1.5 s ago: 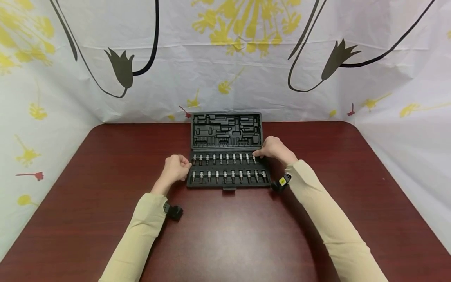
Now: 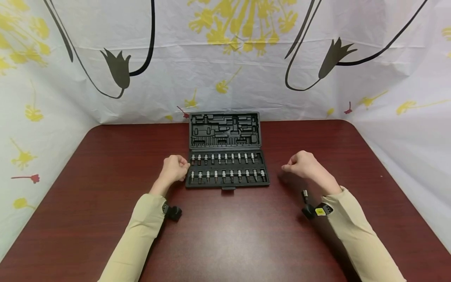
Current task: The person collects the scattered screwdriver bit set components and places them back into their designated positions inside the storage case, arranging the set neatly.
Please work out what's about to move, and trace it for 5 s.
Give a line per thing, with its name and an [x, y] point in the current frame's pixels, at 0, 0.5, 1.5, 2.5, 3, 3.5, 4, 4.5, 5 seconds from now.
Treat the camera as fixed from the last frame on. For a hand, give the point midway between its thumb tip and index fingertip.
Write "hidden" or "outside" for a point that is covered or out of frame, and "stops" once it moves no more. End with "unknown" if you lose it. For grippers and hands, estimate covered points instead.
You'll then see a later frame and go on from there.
silver screwdriver bit socket: [305, 195] [305, 195] [307, 196] [277, 167] [262, 158] stops
left hand: [192, 166] [192, 166] [192, 166] [192, 166] [192, 166] [192, 166] [192, 166] [191, 155] [192, 116]
right hand: [290, 170] [305, 183] [310, 194] [283, 167] [269, 156] [264, 154] [268, 154] [266, 144] [263, 111]

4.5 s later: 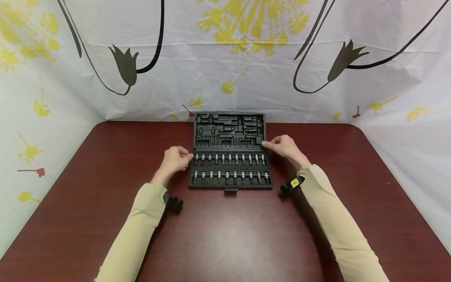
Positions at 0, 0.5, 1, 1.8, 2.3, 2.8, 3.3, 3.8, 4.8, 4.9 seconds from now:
black plastic bit case: [230, 153] [230, 152] [231, 151] [231, 152] [231, 154] [231, 155] [231, 157] [232, 162] [232, 167] [232, 167]
left hand: [194, 154] [197, 115] [196, 109] [195, 111] [194, 117] [193, 121] [193, 126] [194, 139] [197, 167] [197, 170]
right hand: [270, 146] [269, 113] [271, 110] [275, 113] [278, 120] [280, 125] [280, 128] [280, 139] [277, 169] [276, 172]

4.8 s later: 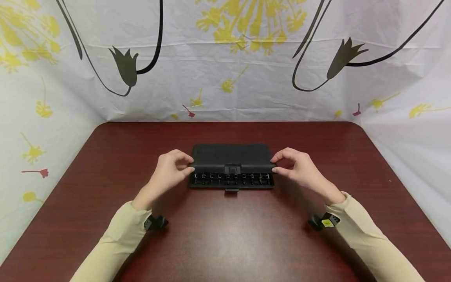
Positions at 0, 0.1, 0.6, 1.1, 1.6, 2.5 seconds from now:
left hand: [197, 166] [197, 169] [200, 178] [204, 185] [220, 182] [233, 179]
right hand: [277, 168] [276, 170] [273, 178] [243, 180] [239, 179] [239, 175]

